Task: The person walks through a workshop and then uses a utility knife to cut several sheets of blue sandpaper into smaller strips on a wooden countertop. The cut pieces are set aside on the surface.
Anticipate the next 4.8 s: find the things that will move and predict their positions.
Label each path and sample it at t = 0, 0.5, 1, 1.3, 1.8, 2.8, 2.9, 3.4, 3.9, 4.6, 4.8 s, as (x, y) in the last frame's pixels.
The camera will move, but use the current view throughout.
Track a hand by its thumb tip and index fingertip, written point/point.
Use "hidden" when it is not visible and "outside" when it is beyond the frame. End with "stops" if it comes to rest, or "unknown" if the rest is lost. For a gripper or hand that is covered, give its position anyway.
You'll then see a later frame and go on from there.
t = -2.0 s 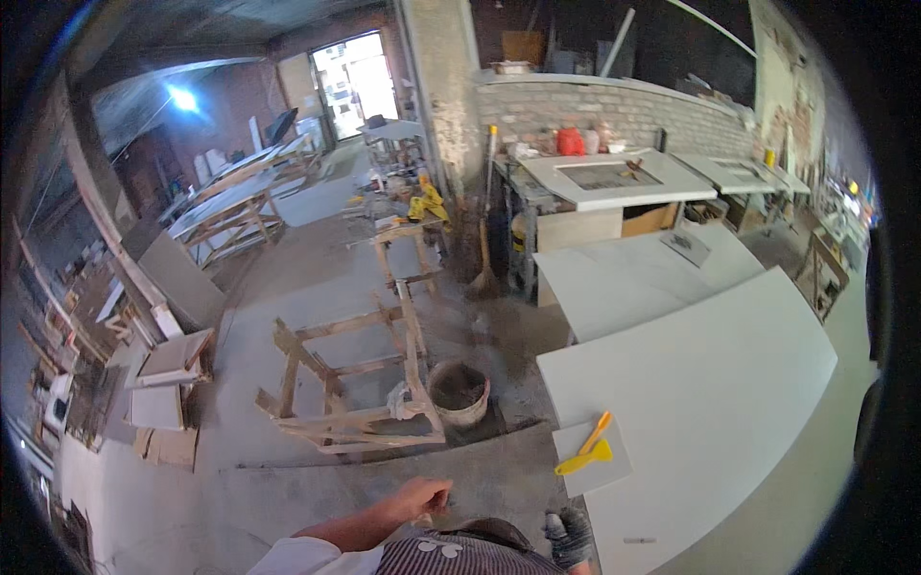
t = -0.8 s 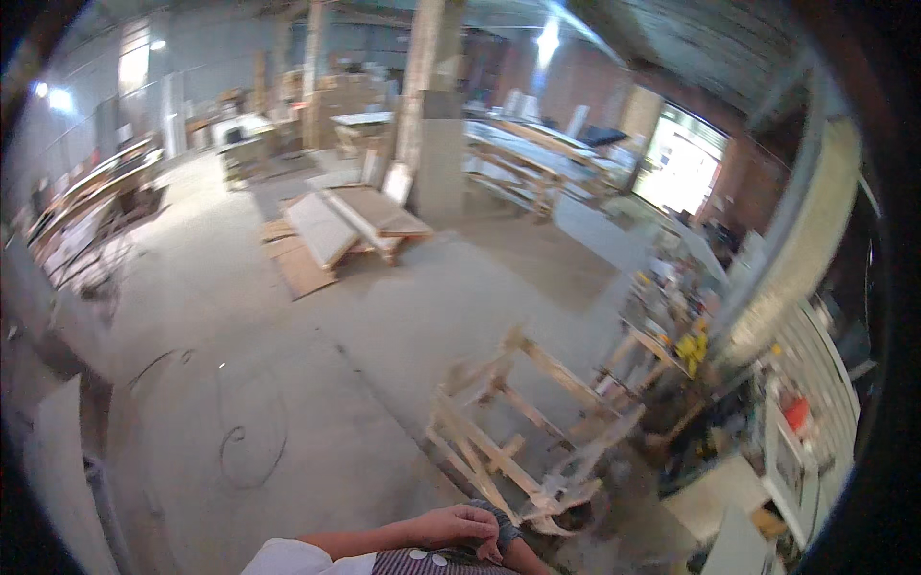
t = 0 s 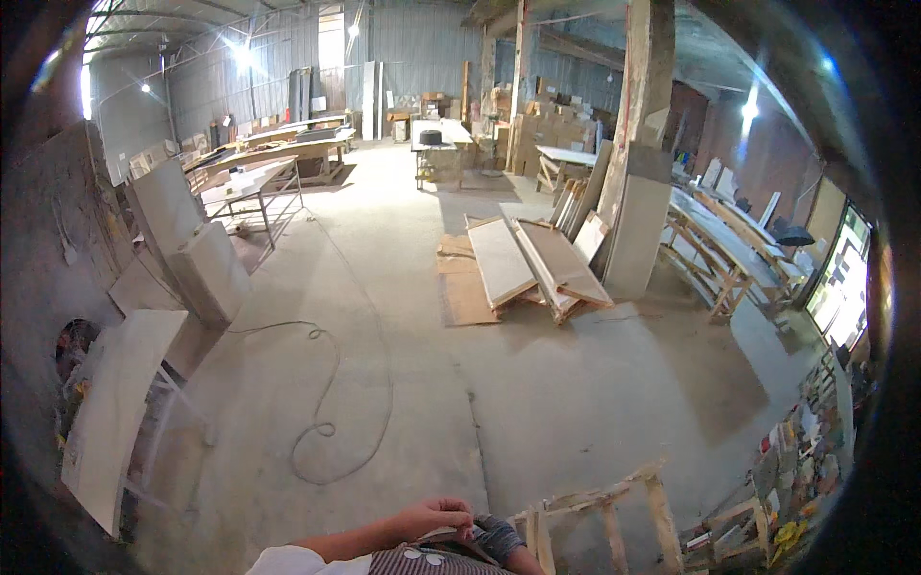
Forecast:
left hand: (469, 516)/(468, 526) (426, 426)/(430, 436) (455, 386)/(458, 398) (439, 331)/(440, 336) (419, 264)/(418, 264) (404, 211)/(405, 214) (401, 207)/(404, 210) (389, 192)/(392, 190) (383, 173)/(384, 175) (379, 159)/(380, 160) (377, 156)/(377, 156)
right hand: (460, 535)/(466, 525) (472, 470)/(472, 470) (465, 389)/(469, 386) (454, 326)/(456, 328) (429, 259)/(430, 260) (404, 198)/(404, 198) (403, 196)/(403, 195) (390, 178)/(390, 178) (384, 170)/(384, 171) (388, 158)/(388, 160) (389, 156)/(388, 156)

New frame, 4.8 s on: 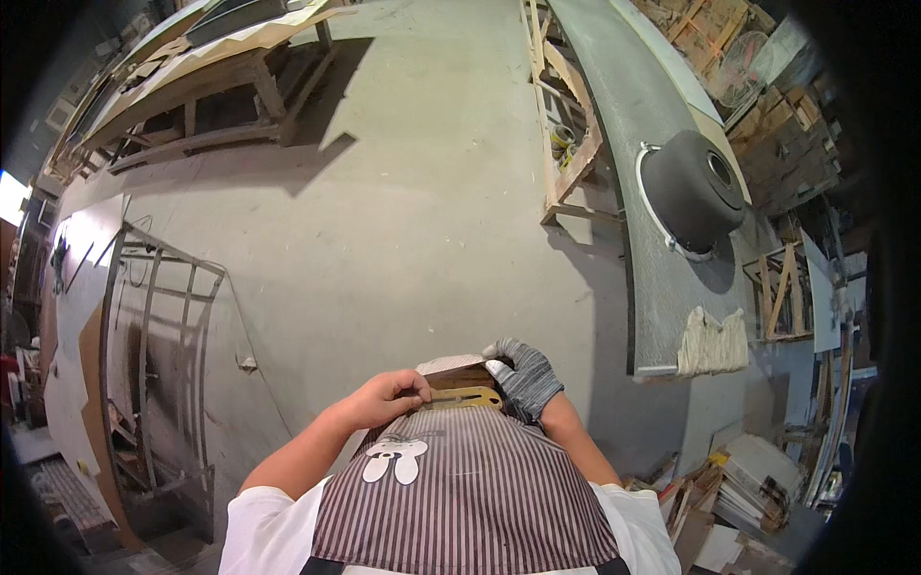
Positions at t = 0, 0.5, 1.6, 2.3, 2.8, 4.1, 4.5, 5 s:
yellow utility knife: (460, 395) (462, 194) (481, 16) outside outside outside outside outside
left hand: (420, 404)/(424, 399) (436, 196)/(440, 189) (463, 18)/(471, 21) outside outside outside outside outside
right hand: (491, 364)/(487, 354) (481, 192)/(483, 197) (478, 16)/(481, 19) outside outside outside outside outside

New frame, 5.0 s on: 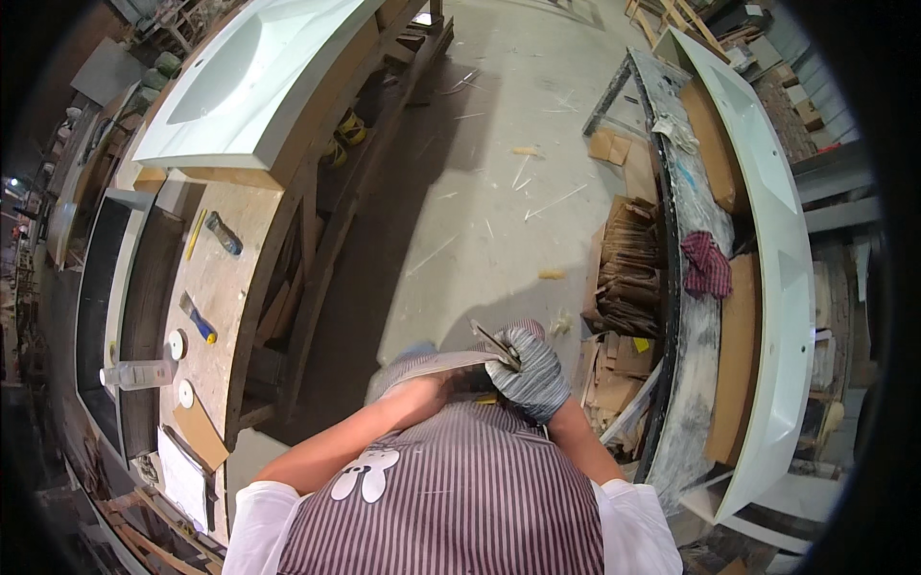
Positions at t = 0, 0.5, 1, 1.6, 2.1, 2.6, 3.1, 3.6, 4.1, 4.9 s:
yellow utility knife: (495, 346) (532, 194) (537, 110) (555, 49) (590, 24) (600, 16) outside outside outside outside
left hand: (457, 385)/(472, 374) (526, 240)/(531, 237) (544, 154)/(548, 160) (564, 72)/(564, 78) (589, 37)/(588, 43) (602, 14)/(601, 20) outside outside outside outside
right hand: (491, 363)/(497, 342) (524, 205)/(532, 200) (532, 114)/(539, 116) (554, 50)/(556, 54) (586, 24)/(590, 29) (596, 14)/(598, 18) outside outside outside outside

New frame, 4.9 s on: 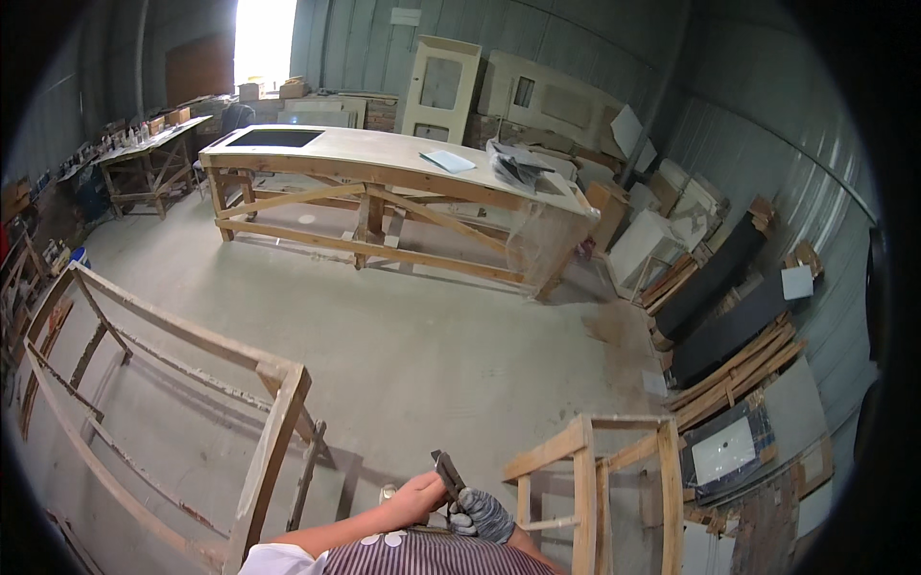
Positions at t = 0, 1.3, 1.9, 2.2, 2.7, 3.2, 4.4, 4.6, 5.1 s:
yellow utility knife: (450, 480) (424, 226) (399, 200) (403, 196) (407, 176) (421, 166) (478, 199) (478, 201) (480, 184)
left hand: (451, 481)/(445, 500) (422, 219)/(427, 228) (401, 193)/(401, 193) (399, 175)/(404, 178) (408, 167)/(405, 168) (420, 153)/(419, 156) (458, 178)/(464, 175) (457, 175)/(460, 174) (441, 139)/(442, 138)
right hand: (464, 490)/(450, 510) (437, 228)/(435, 244) (418, 192)/(414, 204) (413, 195)/(407, 207) (426, 178)/(424, 183) (427, 168)/(422, 175) (470, 199)/(467, 207) (467, 200)/(474, 211) (456, 178)/(469, 177)

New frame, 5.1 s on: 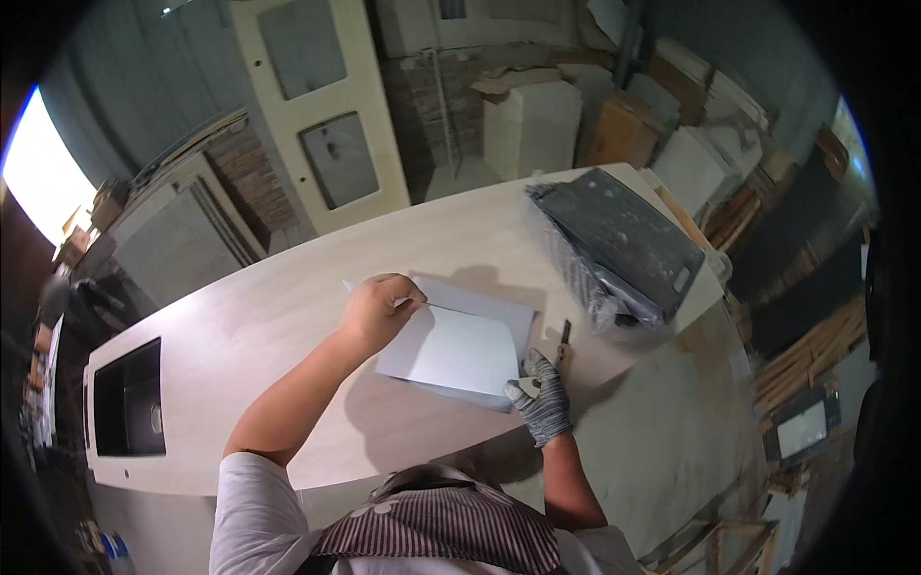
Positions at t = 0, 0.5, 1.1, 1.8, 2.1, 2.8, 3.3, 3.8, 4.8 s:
yellow utility knife: (563, 354) (563, 354) (563, 354) (563, 354) (563, 354) (563, 354) (563, 354) (563, 354) (497, 446)
blue-backed sandpaper sheet: (449, 349) (296, 382) (320, 445) (327, 435) (324, 434) (320, 432) (321, 432) (321, 427) (314, 430)
left hand: (412, 303)/(415, 301) (262, 433)/(260, 412) (292, 484)/(292, 475) (287, 458)/(267, 440) (319, 472)/(306, 442) (348, 493)/(343, 455) (342, 490)/(336, 450) (304, 453)/(295, 422) (298, 437)/(294, 401)
right hand: (506, 386)/(530, 354) (379, 434)/(371, 423) (379, 500)/(357, 451) (366, 430)/(377, 414) (365, 429)/(372, 412) (360, 431)/(368, 412) (354, 493)/(359, 453) (346, 491)/(352, 450) (509, 460)/(506, 467)

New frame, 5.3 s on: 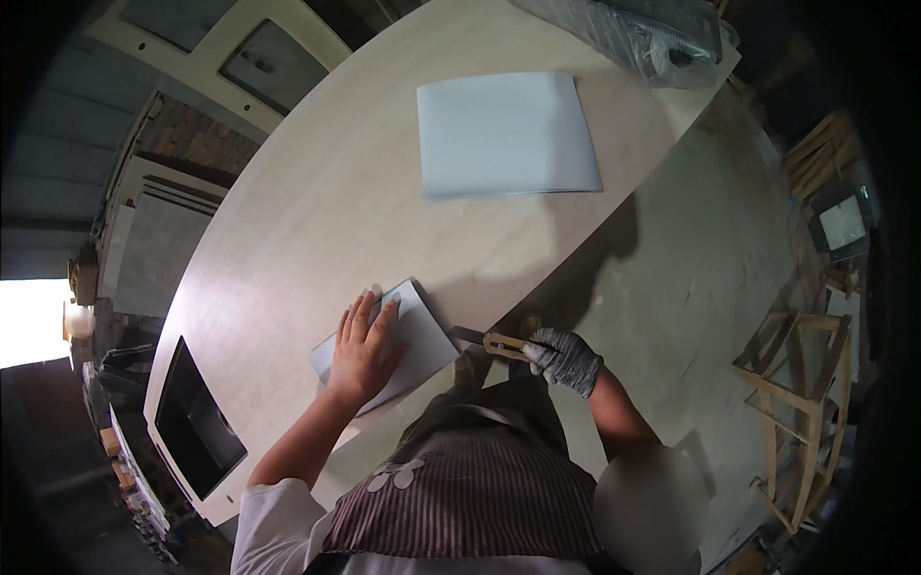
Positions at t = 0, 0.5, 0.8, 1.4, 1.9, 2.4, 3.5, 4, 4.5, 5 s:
yellow utility knife: (504, 345) (504, 348) (506, 350) (478, 374) (434, 406) (440, 409) (457, 288) stops
blue-backed sandpaper sheet: (391, 345) (392, 351) (400, 350) (397, 355) (395, 355) (398, 348) (374, 329) (321, 336) (293, 365) (287, 369)
blue sandpaper half sheet: hidden hidden hidden hidden hidden hidden hidden (374, 388) (349, 363) (344, 366)
left hand: (398, 348)/(393, 302) (402, 364)/(428, 333) (411, 368)/(436, 337) (418, 365)/(441, 338) (422, 362)/(446, 335) (431, 347)/(440, 311) (411, 404)/(390, 375) (344, 382)/(339, 375) (317, 408)/(321, 398) (404, 407)/(394, 384)
right hand: (524, 346)/(528, 357) (525, 344)/(532, 358) (526, 343)/(536, 356) (500, 365)/(509, 375) (458, 399)/(468, 397) (484, 390)/(481, 398) (459, 351)/(448, 317) (494, 298)/(497, 261) (468, 361)/(447, 322) (485, 356)/(461, 335)

